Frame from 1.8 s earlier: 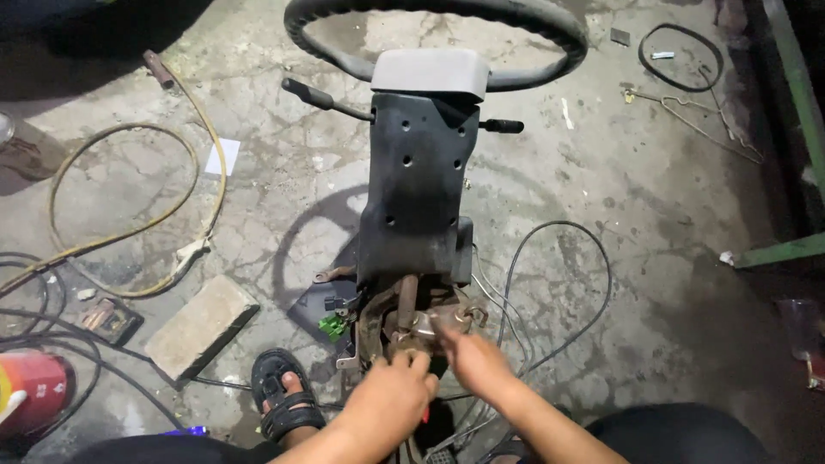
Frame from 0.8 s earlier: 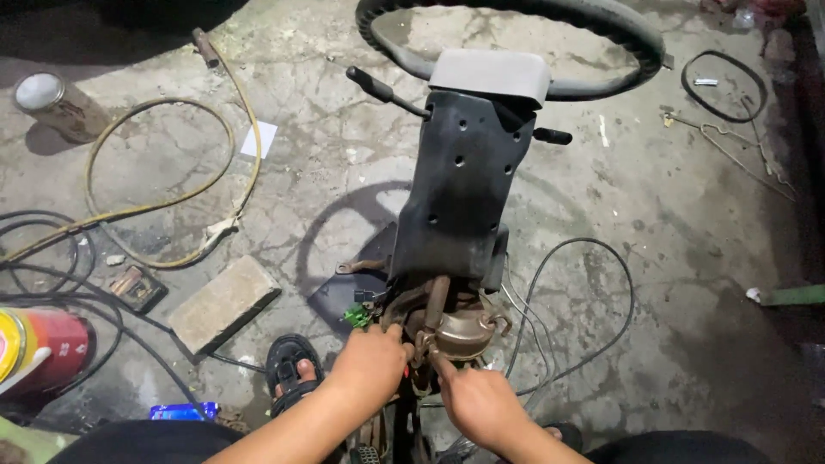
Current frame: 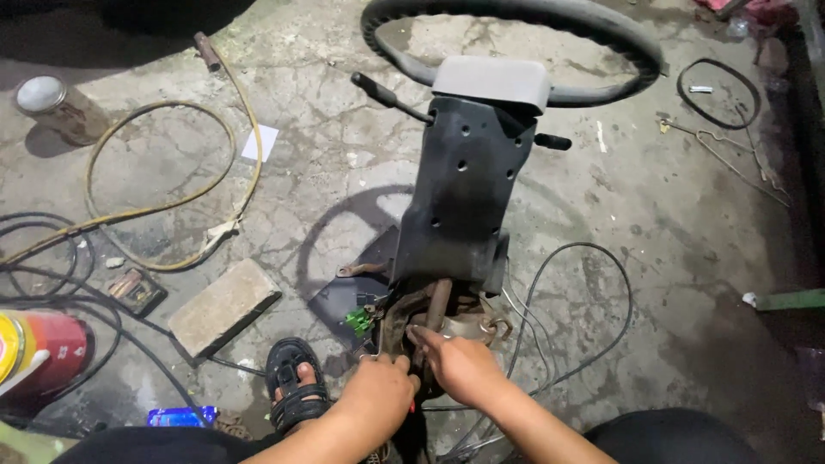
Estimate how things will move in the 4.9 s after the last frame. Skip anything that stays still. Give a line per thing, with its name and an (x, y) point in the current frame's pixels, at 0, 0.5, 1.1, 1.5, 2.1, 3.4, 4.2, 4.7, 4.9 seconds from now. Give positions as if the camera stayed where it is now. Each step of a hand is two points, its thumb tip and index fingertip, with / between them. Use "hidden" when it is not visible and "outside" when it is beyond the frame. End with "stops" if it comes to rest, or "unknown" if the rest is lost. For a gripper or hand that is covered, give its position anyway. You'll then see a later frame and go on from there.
small red-handled tool: (412, 406) (411, 409) (410, 412) (416, 379) (415, 355) (413, 371) (424, 422) (418, 406) (416, 402)
left hand: (409, 404)/(408, 385) (407, 410)/(407, 399) (404, 406)/(402, 401) (397, 374)/(413, 358) (419, 355)/(415, 353) (409, 370)/(416, 361) (411, 414)/(418, 408) (404, 402)/(416, 386) (403, 396)/(411, 384)
right hand: (424, 349)/(414, 327) (431, 350)/(416, 336) (427, 350)/(411, 331) (467, 317)/(439, 280) (461, 330)/(424, 299) (438, 343)/(437, 324) (441, 381)/(423, 341) (430, 352)/(414, 335) (431, 351)/(413, 333)

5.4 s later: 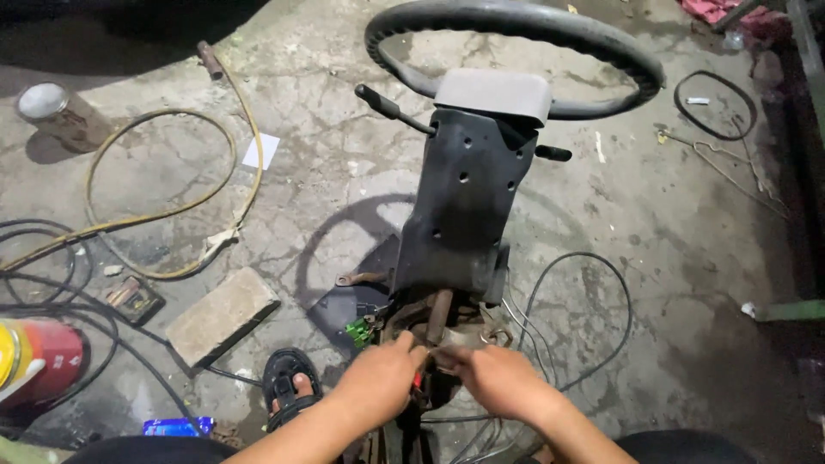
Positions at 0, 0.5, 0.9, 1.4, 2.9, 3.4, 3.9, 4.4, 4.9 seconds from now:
small red-handled tool: (418, 380) (419, 387) (415, 385) (419, 390) (409, 376) (417, 360) (414, 375) (433, 404) (446, 435)
left hand: (398, 379)/(416, 363) (406, 379)/(418, 371) (393, 382)/(429, 357) (391, 387)/(423, 369) (386, 376)/(402, 351) (393, 367)/(416, 347) (416, 373)/(425, 359) (423, 392)/(433, 383) (444, 418)/(448, 414)
right hand: (458, 366)/(440, 353) (450, 366)/(441, 342) (446, 366)/(443, 359) (454, 362)/(442, 343) (436, 360)/(421, 342) (441, 369)/(432, 351) (459, 355)/(449, 337) (461, 355)/(451, 333) (471, 359)/(460, 326)

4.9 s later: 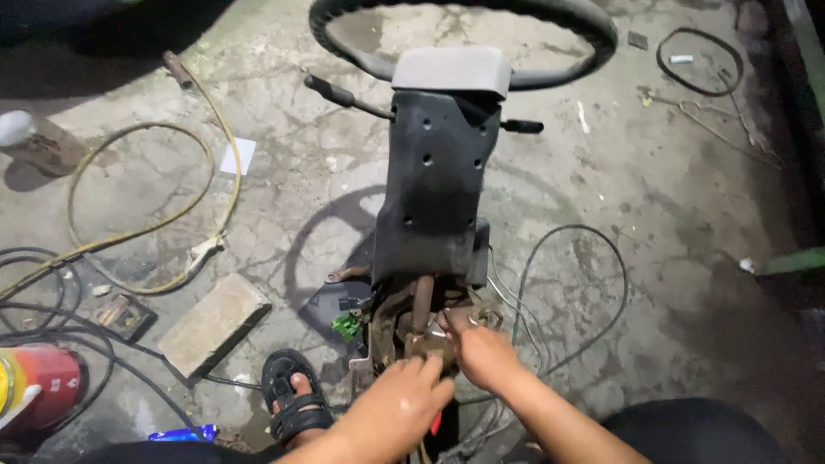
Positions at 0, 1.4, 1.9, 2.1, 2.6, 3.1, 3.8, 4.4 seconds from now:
small red-handled tool: (436, 421) (477, 373) (464, 410) (436, 432) (396, 419) (392, 411) (392, 411) (390, 382)
left hand: (433, 405)/(436, 400) (457, 358)/(461, 354) (459, 391)/(457, 383) (429, 417)/(434, 408) (382, 409)/(386, 404) (377, 404)/(381, 398) (377, 404)/(382, 395) (372, 381)/(381, 369)
right hand: (460, 344)/(447, 312) (475, 356)/(473, 344) (476, 356)/(460, 331) (479, 340)/(465, 314) (450, 380)/(435, 364) (421, 350)/(404, 332) (412, 348)/(405, 327) (418, 348)/(407, 335)

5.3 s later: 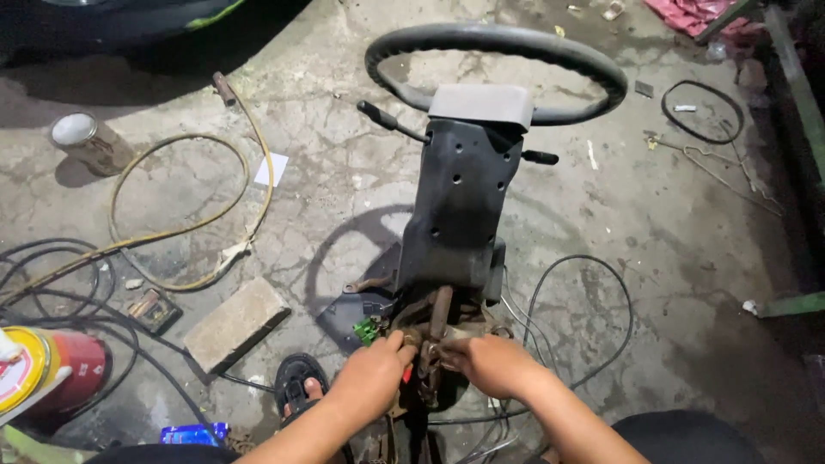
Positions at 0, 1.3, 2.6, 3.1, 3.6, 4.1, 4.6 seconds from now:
small red-handled tool: (407, 374) (424, 392) (411, 413) stops
left hand: (387, 373)/(409, 353) (407, 388)/(422, 376) (398, 407)/(405, 395) (397, 406)/(406, 394) (395, 405)/(407, 393) (395, 409)/(405, 397) (401, 408)/(407, 396)
right hand: (445, 356)/(440, 350) (448, 364)/(432, 345) (438, 351)/(424, 340) (426, 344)/(415, 334) (428, 345)/(416, 338) (443, 355)/(436, 349) (426, 347)/(416, 335)

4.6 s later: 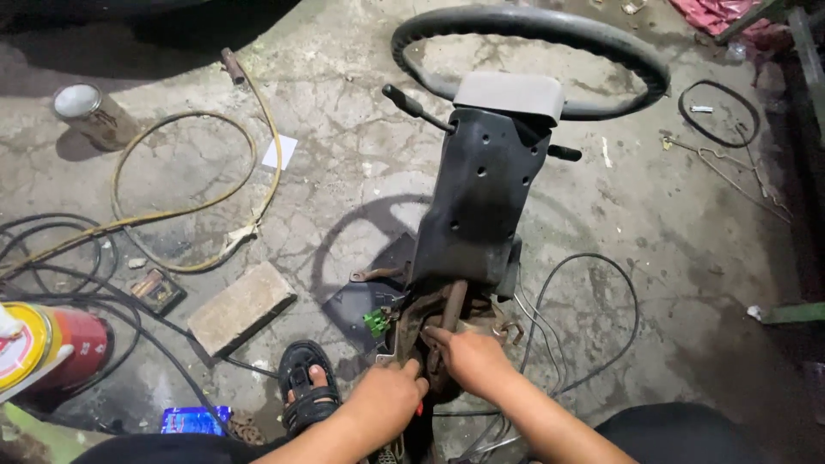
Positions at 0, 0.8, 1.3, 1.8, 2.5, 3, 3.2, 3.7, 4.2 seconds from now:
small red-handled tool: (419, 409) (420, 407) (420, 408) (417, 408) (416, 410) (420, 411) (418, 409) (418, 408) (419, 382)
left hand: (409, 403)/(415, 390) (403, 400)/(415, 390) (404, 401)/(413, 392) (407, 402)/(415, 392) (406, 404)/(413, 393) (413, 407)/(414, 395) (407, 402)/(414, 395) (406, 401)/(413, 391) (393, 380)/(415, 368)
right hand: (438, 343)/(427, 330) (441, 341)/(427, 331) (461, 353)/(434, 338) (453, 361)/(428, 331) (455, 371)/(425, 338) (441, 348)/(426, 332) (444, 349)/(428, 332) (445, 348)/(432, 336) (492, 358)/(477, 356)

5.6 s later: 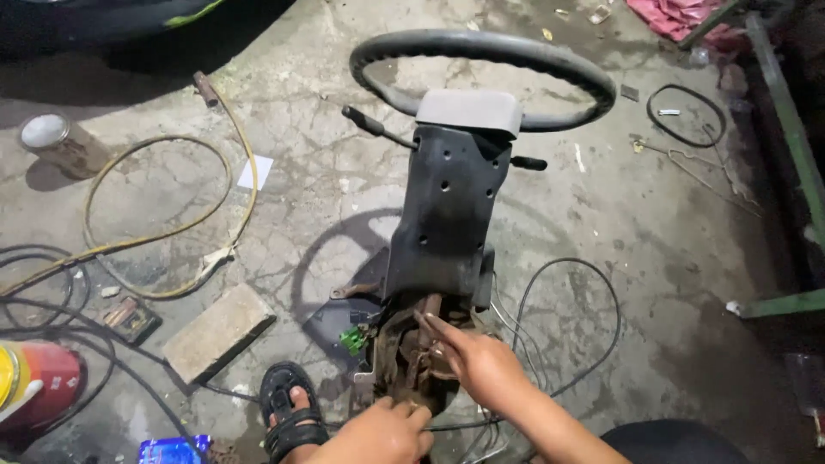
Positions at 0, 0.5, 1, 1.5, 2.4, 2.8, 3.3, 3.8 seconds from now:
small red-handled tool: hidden (404, 439) (394, 397) (397, 402) (402, 416) (397, 420) stops
left hand: (419, 457)/(419, 444) (399, 428)/(405, 422) (380, 387)/(397, 378) (382, 396)/(394, 386) (390, 401)/(398, 395) (385, 408)/(395, 398) (383, 415)/(396, 401) (390, 412)/(398, 402)
right hand: (443, 348)/(429, 312) (426, 351)/(409, 328) (451, 321)/(434, 297) (436, 351)/(435, 340) (434, 366)/(422, 354) (428, 363)/(406, 345) (426, 359)/(410, 347) (415, 359)/(403, 346)

